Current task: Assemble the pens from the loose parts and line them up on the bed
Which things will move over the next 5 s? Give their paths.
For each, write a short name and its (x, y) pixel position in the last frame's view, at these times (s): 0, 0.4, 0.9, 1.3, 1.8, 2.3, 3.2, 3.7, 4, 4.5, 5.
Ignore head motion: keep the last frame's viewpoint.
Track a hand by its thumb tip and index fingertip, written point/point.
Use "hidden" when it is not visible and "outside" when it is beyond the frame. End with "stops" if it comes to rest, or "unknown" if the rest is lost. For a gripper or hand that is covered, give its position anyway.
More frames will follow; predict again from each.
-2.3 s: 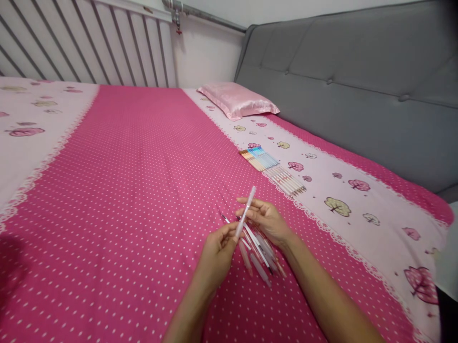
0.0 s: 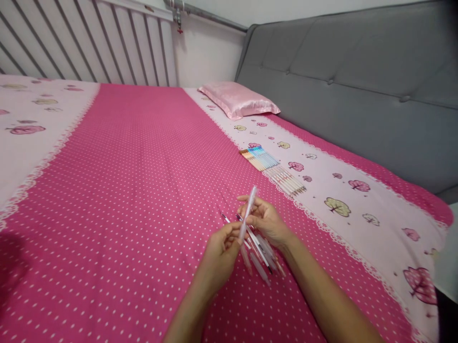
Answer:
pale pink pen: (248, 214) (245, 212) (245, 212) (246, 213) (245, 212) (245, 213) (246, 213) (247, 213) (250, 209) (257, 207) (258, 207)
left hand: (248, 237)/(253, 229) (245, 235)/(251, 227) (245, 236)/(251, 228) (244, 236)/(251, 229) (242, 235)/(250, 228) (243, 234)/(250, 227) (245, 234)/(253, 230) (250, 238)/(254, 232) (250, 234)/(255, 234) (251, 236)/(256, 254) (251, 236)/(260, 249)
right hand: (245, 220)/(239, 199) (246, 215)/(238, 195) (247, 217)/(239, 196) (245, 219)/(239, 197) (246, 217)/(239, 196) (248, 216)/(239, 195) (245, 220)/(237, 199) (245, 223)/(238, 205) (249, 217)/(242, 198) (256, 210)/(249, 192) (258, 209)/(252, 190)

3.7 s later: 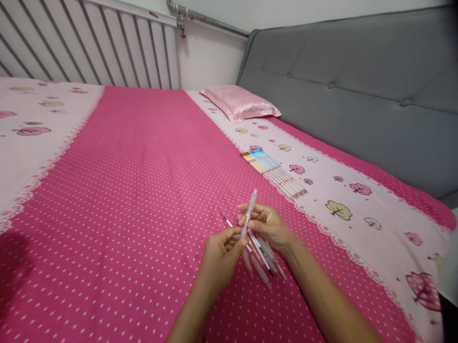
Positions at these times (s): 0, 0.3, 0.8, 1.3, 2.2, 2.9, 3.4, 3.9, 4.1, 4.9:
pale pink pen: (249, 215) (252, 211) (259, 210) (260, 209) (261, 209) (237, 191) (269, 172) (279, 184) stops
left hand: (252, 240)/(255, 234) (252, 237)/(257, 236) (252, 238)/(257, 256) (253, 238)/(261, 252) (254, 242)/(257, 260) (240, 226)/(244, 239) (239, 225)/(238, 225) (242, 227)/(242, 229) stops
right hand: (247, 225)/(239, 207) (251, 219)/(244, 200) (257, 212)/(251, 194) (260, 211)/(254, 192) (260, 211)/(254, 195) (238, 225)/(234, 212) (268, 193)/(266, 188) (289, 195)/(286, 190) (286, 196)/(283, 191) (289, 198)/(287, 196)

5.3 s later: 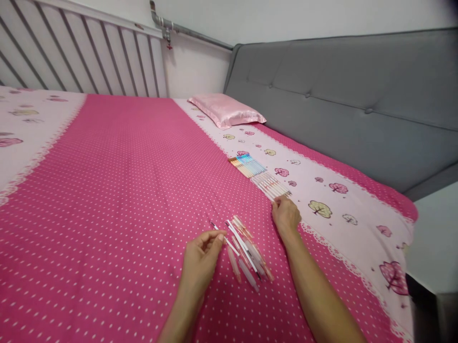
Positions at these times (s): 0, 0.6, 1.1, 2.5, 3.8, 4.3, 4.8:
translucent lilac pen barrel: hidden hidden hidden hidden (250, 255) (249, 252) (228, 227)
left hand: (227, 234)/(227, 235) (225, 234)/(225, 233) (219, 236)/(218, 233) (229, 246)/(238, 238) (227, 253)/(221, 271) (224, 253)/(220, 269) (231, 239)/(224, 226)
right hand: (275, 202)/(275, 201) (276, 202)/(277, 200) (254, 204)/(255, 207) (232, 238)/(230, 226) (250, 256)/(248, 243) (247, 253)/(245, 237) (227, 235)/(224, 217)

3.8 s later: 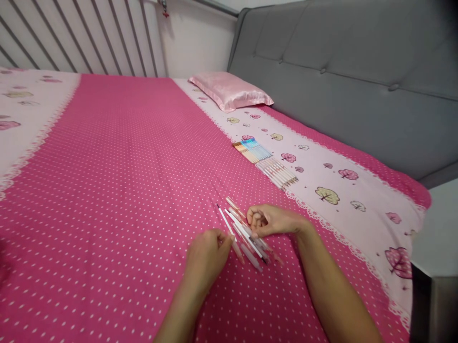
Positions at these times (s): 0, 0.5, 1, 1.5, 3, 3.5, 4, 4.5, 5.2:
translucent lilac pen barrel: (253, 238) (252, 235) (231, 211) (210, 209) (226, 218) (227, 218) (227, 216) (215, 211) (214, 213)
white pen refill: (226, 222) (226, 222) (225, 222) (225, 222) (251, 189) (245, 193) (230, 204) (215, 196) (214, 196)
left hand: (230, 236)/(224, 253) (227, 236)/(223, 251) (234, 223)/(227, 210) (217, 216)/(216, 207) (222, 222)/(229, 214) (223, 224)/(230, 215) (226, 222)/(233, 211) (220, 218)/(221, 211) (220, 219)/(221, 213)
right hand: (253, 239)/(251, 226) (251, 236)/(248, 221) (230, 218)/(227, 201) (232, 212)/(221, 207) (253, 188)/(272, 164) (249, 193)/(264, 166) (236, 205)/(232, 187) (239, 208)/(237, 203) (260, 246)/(257, 231)

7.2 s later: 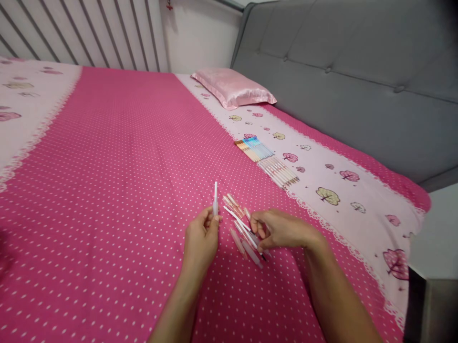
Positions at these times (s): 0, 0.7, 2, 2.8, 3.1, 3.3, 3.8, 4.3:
translucent lilac pen barrel: (215, 209) (216, 209) (216, 209) (227, 213) (234, 219) stops
white pen refill: (215, 192) (216, 193) (216, 193) (231, 197) (240, 203) (243, 204) (242, 203) hidden
pale pink pen top: hidden hidden (245, 230) (261, 179) (261, 179) (259, 180) (252, 184) (249, 185)
left hand: (221, 215)/(221, 209) (221, 216)/(222, 209) (222, 216)/(222, 210) (232, 222)/(234, 217) (237, 226)/(240, 234) (238, 226)/(242, 234) (238, 225)/(243, 228) (240, 225)/(244, 228)
right hand: (262, 248)/(260, 237) (244, 231)/(247, 230) (245, 241)/(240, 238) (258, 187)/(255, 186) (257, 185)/(256, 181) (255, 186)/(254, 181) (248, 194)/(247, 189) (245, 196)/(243, 191)

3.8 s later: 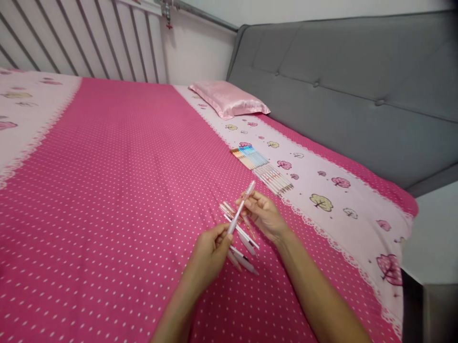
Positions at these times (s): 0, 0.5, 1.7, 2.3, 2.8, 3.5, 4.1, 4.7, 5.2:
translucent lilac pen barrel: (233, 226) (233, 225) (236, 228) (236, 230) (236, 233) (235, 232) (239, 233) stops
pale pink pen top: (248, 192) (245, 193) (244, 198) (245, 201) (246, 201) (243, 199) (248, 203) (247, 201) (250, 204)
left hand: (235, 234)/(240, 237) (236, 233)/(241, 236) (239, 232)/(244, 241) (242, 232)/(245, 242) (241, 233)/(248, 242) (239, 231)/(245, 240) (244, 236)/(250, 245) stops
right hand: (244, 202)/(243, 197) (241, 204)/(240, 199) (240, 215)/(235, 204) (237, 220)/(235, 211) (239, 223)/(231, 207) (244, 216)/(235, 194) (241, 219)/(235, 198) (244, 217)/(236, 193) (241, 223)/(235, 202)

